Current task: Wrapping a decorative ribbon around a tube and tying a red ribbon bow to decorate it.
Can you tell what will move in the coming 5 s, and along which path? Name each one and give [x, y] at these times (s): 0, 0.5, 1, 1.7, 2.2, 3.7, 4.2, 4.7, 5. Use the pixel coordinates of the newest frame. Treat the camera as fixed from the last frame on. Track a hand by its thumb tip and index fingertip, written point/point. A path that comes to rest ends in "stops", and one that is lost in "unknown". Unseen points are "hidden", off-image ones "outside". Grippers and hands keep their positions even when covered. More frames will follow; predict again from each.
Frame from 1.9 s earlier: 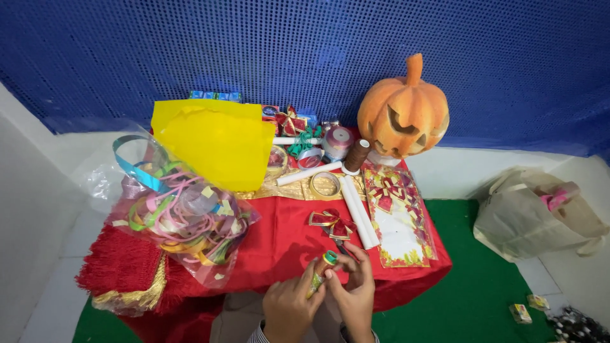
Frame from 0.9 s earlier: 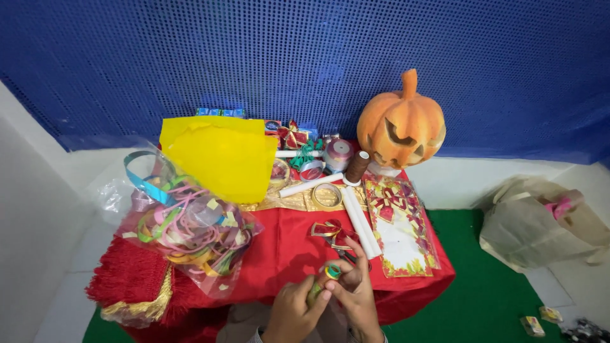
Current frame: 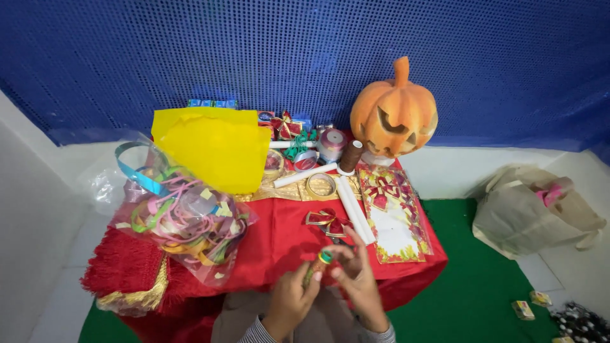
green and gold ribbon-wrapped tube: [314, 273] [276, 269] [278, 271] [277, 276] [285, 273] [276, 275] stops
left hand: [319, 276]/[315, 263] [283, 238]/[293, 243] [285, 237]/[296, 245] [286, 244]/[295, 255] [299, 243]/[297, 258] [287, 244]/[296, 255] [286, 246]/[295, 256] [286, 245]/[294, 257] [288, 245]/[291, 260]
right hand: [330, 267]/[347, 227] [411, 200]/[410, 196] [392, 182]/[384, 178] [387, 176]/[389, 181] [382, 183]/[379, 184] [388, 185]/[381, 189] [384, 197]/[383, 191] [382, 191]/[381, 189] [384, 182]/[385, 179]

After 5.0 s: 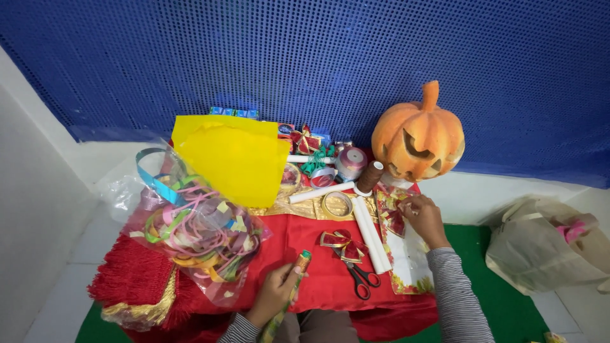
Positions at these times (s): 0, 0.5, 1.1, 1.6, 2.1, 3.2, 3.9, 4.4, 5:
green and gold ribbon-wrapped tube: [285, 300] [310, 304] [317, 311] [320, 314] [320, 299] [326, 302] [325, 300] [327, 303] [326, 296]
small piece of tape: [399, 209] [379, 235] [341, 286] [347, 290] [345, 295] hidden [343, 300] [346, 298] [350, 295]
left hand: [299, 267]/[300, 282] [316, 273]/[328, 282] [319, 282]/[329, 303] [324, 289]/[336, 307] [328, 296]/[327, 298] [334, 306]/[327, 286] [331, 302]/[331, 286] [335, 304]/[332, 289] [332, 292]/[334, 290]
right hand: [401, 206]/[402, 204] [358, 272]/[360, 271] [343, 302]/[342, 291] [345, 291]/[352, 271] [351, 292]/[347, 293] [350, 302]/[347, 302] [351, 297]/[346, 294] [348, 299]/[344, 296] [359, 292]/[355, 293]

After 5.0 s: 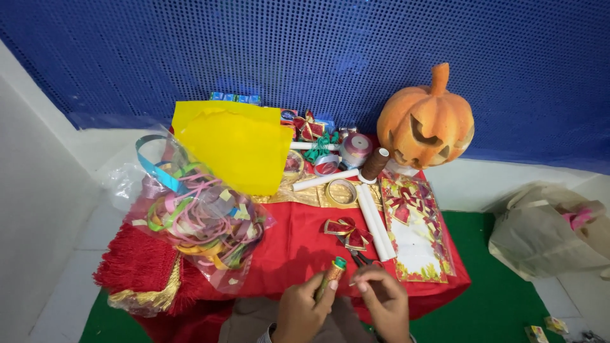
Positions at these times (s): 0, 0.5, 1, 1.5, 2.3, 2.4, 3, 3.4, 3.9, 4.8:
small piece of tape: [352, 284] [347, 284] [343, 283] [338, 283] hidden hidden hidden hidden hidden hidden
left hand: [334, 280]/[336, 278] [336, 286]/[332, 269] [336, 284]/[330, 274] [334, 286]/[330, 274] [332, 283]/[330, 268] [332, 282]/[328, 271] [334, 284]/[332, 268] [334, 288]/[334, 271] [343, 292]/[338, 276] [338, 294]/[339, 276]
right hand: [360, 281]/[357, 282] [356, 291]/[354, 288] [363, 287]/[358, 285] [347, 280]/[345, 278] [344, 278]/[343, 273] [343, 276]/[343, 272] [344, 275]/[347, 271] [343, 276]/[348, 274] [345, 277]/[347, 265] [348, 287]/[350, 277]

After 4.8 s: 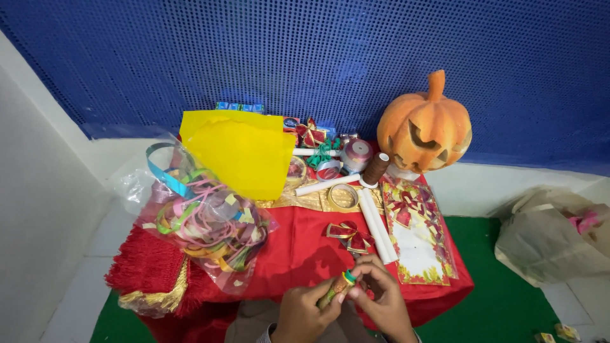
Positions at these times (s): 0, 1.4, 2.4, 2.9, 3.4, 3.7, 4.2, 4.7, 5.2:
green and gold ribbon-wrapped tube: [334, 292] [327, 288] [321, 301] [312, 279] [309, 259] [299, 250] [315, 241] [318, 251] [316, 253]
left hand: [340, 294]/[341, 277] [333, 285]/[338, 285] [338, 267]/[336, 283] [290, 235]/[311, 227] [269, 227]/[286, 218] [258, 228]/[279, 219] [284, 229]/[286, 217] [273, 232]/[265, 257] [272, 234]/[279, 253]
right hand: [350, 286]/[351, 277] [341, 276]/[340, 268] [350, 263]/[346, 254] [353, 268]/[351, 254] [324, 296]/[341, 268] [333, 289]/[346, 274] [355, 270]/[358, 258] [361, 271]/[363, 261] [358, 272]/[361, 262]

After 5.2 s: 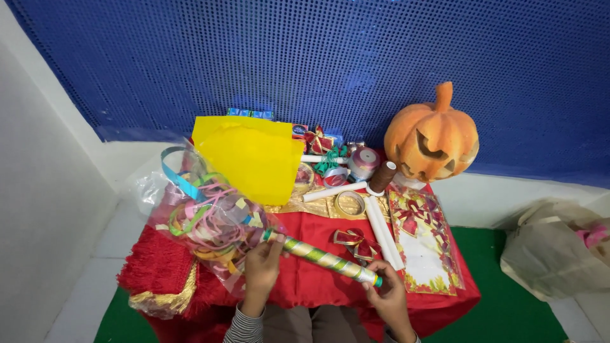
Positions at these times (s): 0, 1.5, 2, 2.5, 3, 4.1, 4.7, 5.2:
green and gold ribbon-wrapped tube: [323, 259] [354, 190] [362, 118] [348, 122] stops
left hand: [280, 238]/[286, 258] [288, 189]/[316, 194] [297, 200]/[315, 203] [320, 212]/[327, 217] [330, 220]/[333, 224] [339, 230]/[338, 235] [339, 229]/[339, 234] [331, 220]/[334, 222]
right hand: [364, 280]/[368, 269] [392, 183]/[393, 172] [374, 100]/[380, 98] [356, 103]/[364, 100] [348, 105]/[359, 105] [344, 111]/[354, 114] [346, 109]/[357, 110] [350, 122]/[349, 113]

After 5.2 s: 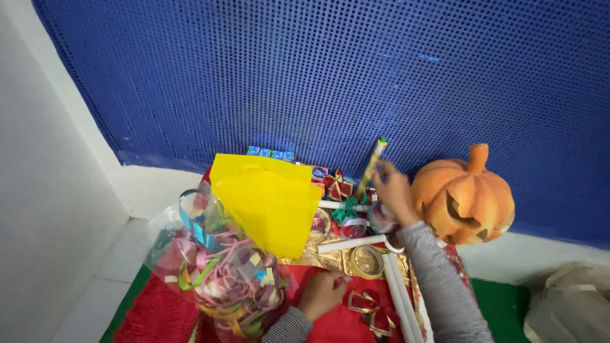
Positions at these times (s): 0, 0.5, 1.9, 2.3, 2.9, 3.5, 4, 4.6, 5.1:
white paper tube: [352, 244] [355, 245] outside outside [384, 332] [348, 309] [350, 308] [352, 313] [352, 313]
red bow with gold edging: [371, 312] [371, 312] [377, 311] [346, 270] [309, 243] [305, 262] [312, 267] [342, 300] [349, 310]
left hand: [347, 280]/[351, 280] [339, 269]/[340, 270] [366, 314]/[382, 296] [357, 280]/[361, 275] [307, 267]/[307, 275] [310, 283]/[309, 287] [314, 291]/[310, 281] [341, 319]/[339, 317] [351, 330]/[347, 318]
right hand: [375, 173]/[375, 164] [340, 256]/[330, 237] outside outside outside outside/[339, 338] outside/[340, 335] [358, 321]/[359, 314] [365, 329]/[362, 327]

